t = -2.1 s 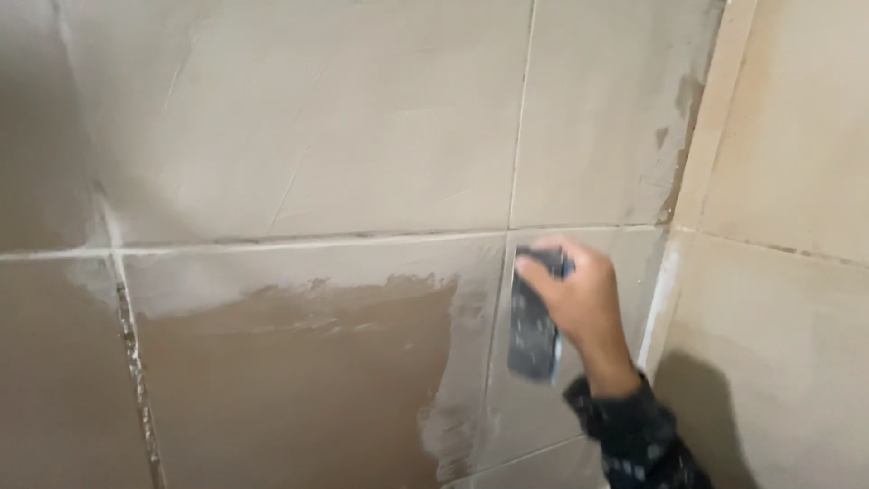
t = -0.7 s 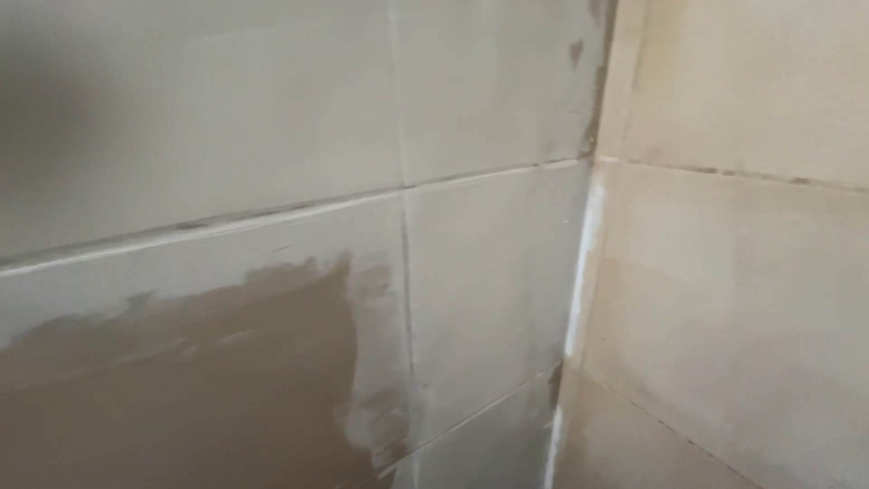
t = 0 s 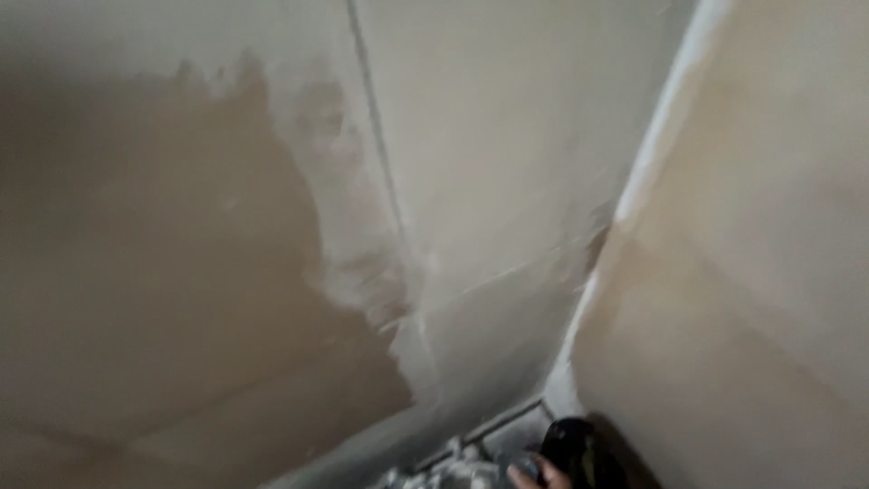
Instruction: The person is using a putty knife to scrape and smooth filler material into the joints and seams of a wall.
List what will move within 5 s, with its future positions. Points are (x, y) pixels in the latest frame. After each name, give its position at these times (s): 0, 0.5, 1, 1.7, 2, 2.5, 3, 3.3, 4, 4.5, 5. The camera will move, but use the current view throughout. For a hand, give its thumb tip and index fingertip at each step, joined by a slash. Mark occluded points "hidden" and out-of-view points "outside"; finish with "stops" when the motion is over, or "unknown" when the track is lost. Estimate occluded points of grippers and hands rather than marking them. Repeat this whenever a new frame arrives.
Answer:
dark rectangular putty knife blade: hidden outside (451, 415) (447, 390) (445, 378) (439, 349) (446, 404) (512, 427) (520, 479) outside outside

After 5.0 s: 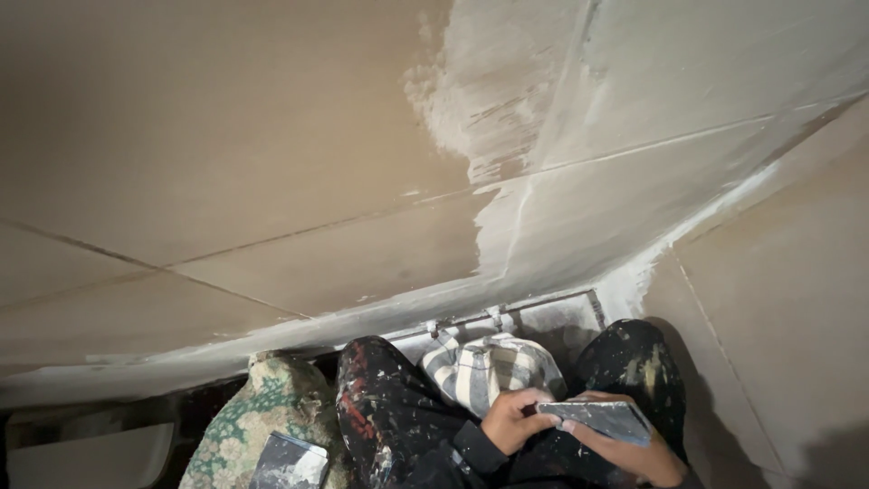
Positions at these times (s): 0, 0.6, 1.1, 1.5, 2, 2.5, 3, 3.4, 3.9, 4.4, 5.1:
dark rectangular putty knife blade: (595, 418) (545, 328) (507, 311) (524, 299) (519, 298) (514, 294) (518, 296) (518, 291) (516, 304) (529, 288) (517, 298)
left hand: (555, 420)/(554, 407) (511, 346)/(502, 334) (519, 310)/(504, 316) (534, 290)/(519, 297) (544, 290)/(528, 299) (543, 280)/(529, 291) (540, 283)/(525, 291) (542, 280)/(525, 283) (544, 284)/(531, 287) (529, 287)/(514, 294) (518, 293)/(504, 300)
right hand: (569, 425)/(565, 415) (542, 330)/(543, 313) (509, 326)/(505, 313) (531, 301)/(518, 295) (515, 300)/(502, 298) (513, 295)/(501, 293) (523, 294)/(511, 291) (511, 298)/(504, 291) (501, 302)/(509, 291) (557, 278)/(559, 269) (550, 285)/(547, 279)

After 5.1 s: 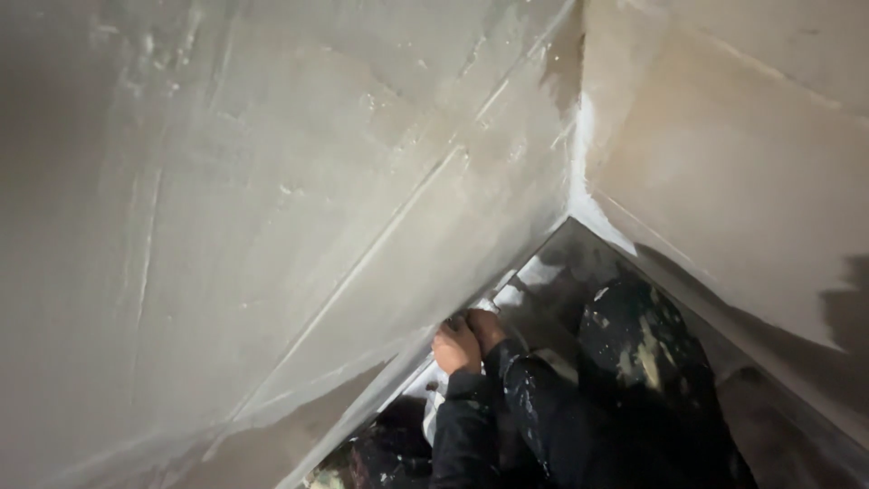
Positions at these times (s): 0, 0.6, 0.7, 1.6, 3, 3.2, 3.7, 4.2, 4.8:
dark rectangular putty knife blade: (459, 322) (479, 328) (478, 342) (501, 330) (491, 326) (491, 325) (474, 333) (461, 333) (474, 338)
left hand: (460, 313)/(455, 323) (471, 344)/(471, 344) (468, 356)/(469, 352) (466, 362)/(468, 362) (465, 352)/(467, 357) (462, 353)/(464, 356) (451, 352)/(454, 353) (443, 354)/(445, 352) (442, 365)/(440, 364)
right hand: (478, 294)/(476, 285) (494, 310)/(490, 307) (490, 337)/(487, 335) (510, 301)/(524, 294) (498, 293)/(509, 290) (496, 294)/(510, 291) (474, 311)/(492, 318) (459, 324)/(475, 328) (485, 323)/(499, 318)

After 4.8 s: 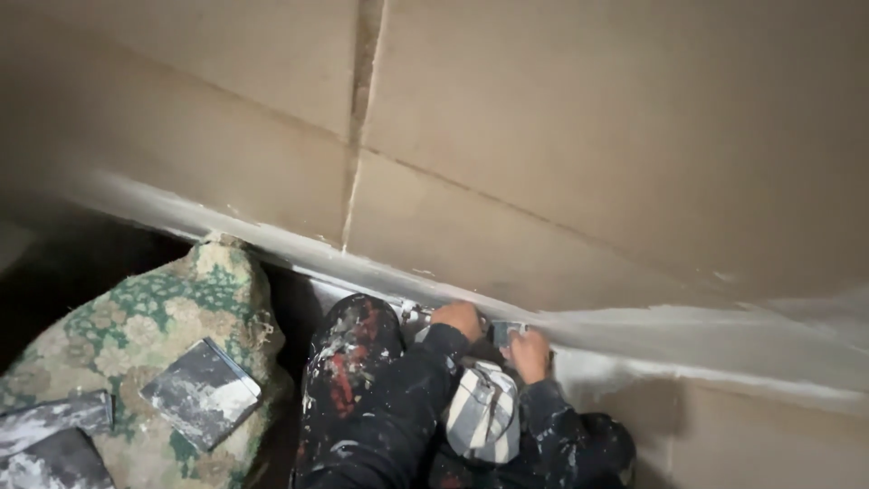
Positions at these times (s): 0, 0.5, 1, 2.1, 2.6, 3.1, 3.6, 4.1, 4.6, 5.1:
dark rectangular putty knife blade: (501, 334) (488, 326) (483, 313) (482, 325) (489, 323) (533, 324) (526, 321) (540, 331) (541, 329) (560, 330)
left hand: (479, 322)/(467, 317) (489, 321)/(476, 316) (472, 302)/(462, 298) (444, 323)/(430, 320) (437, 337)/(419, 335) (439, 332)/(419, 332) (437, 335)/(417, 335) (436, 338)/(415, 340) (433, 343)/(414, 340) (533, 320)/(551, 324)
right hand: (507, 334)/(512, 343) (495, 325)/(498, 321) (491, 315)/(494, 320) (484, 321)/(493, 321) (498, 319)/(505, 320) (534, 331)/(541, 321) (528, 321)/(530, 329) (541, 325)/(544, 331) (549, 323)/(555, 335) (565, 322)/(579, 328)

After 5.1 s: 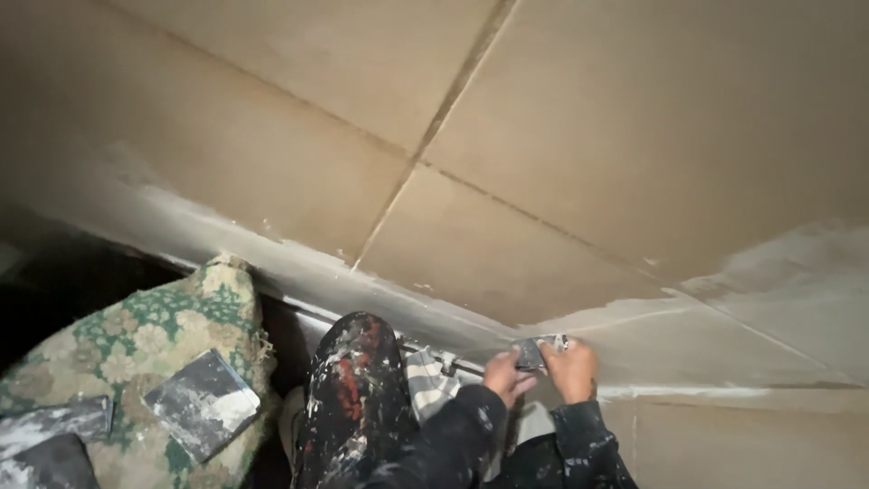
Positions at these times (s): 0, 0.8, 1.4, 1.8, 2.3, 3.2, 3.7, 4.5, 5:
dark rectangular putty knife blade: (538, 353) (548, 354) (576, 352) (650, 346) (588, 372) (544, 363) (585, 361) (697, 354) (659, 348)
left hand: (513, 347)/(529, 351) (537, 354)/(548, 353) (553, 342)/(566, 345) (618, 336)/(628, 335) (560, 364)/(570, 363) (526, 353)/(533, 354) (562, 347)/(571, 350) (649, 337)/(652, 332) (625, 335)/(636, 330)
right hand: (543, 342)/(555, 349) (559, 339)/(563, 349) (583, 336)/(588, 345) (665, 331)/(672, 340) (599, 364)/(603, 367) (555, 352)/(558, 355) (599, 346)/(602, 351) (724, 329)/(732, 339) (684, 325)/(691, 334)

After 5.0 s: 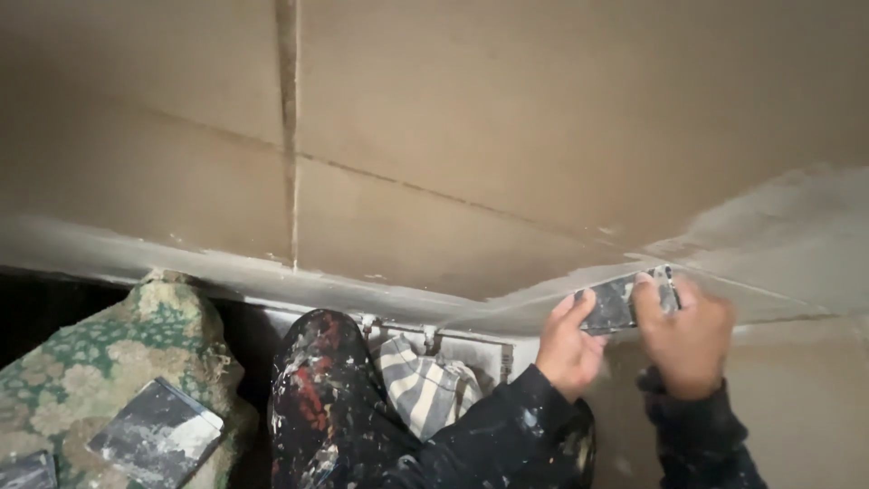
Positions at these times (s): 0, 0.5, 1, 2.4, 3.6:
dark rectangular putty knife blade: (625, 302) (577, 309) (539, 320) (606, 295) (656, 306)
left hand: (590, 290)/(601, 283) (548, 298)/(555, 292) (518, 311)/(529, 307) (569, 294)/(582, 292) (604, 301)/(618, 299)
right hand: (648, 276)/(657, 284) (590, 296)/(594, 296) (549, 303)/(556, 307) (631, 273)/(635, 286) (694, 280)/(691, 286)

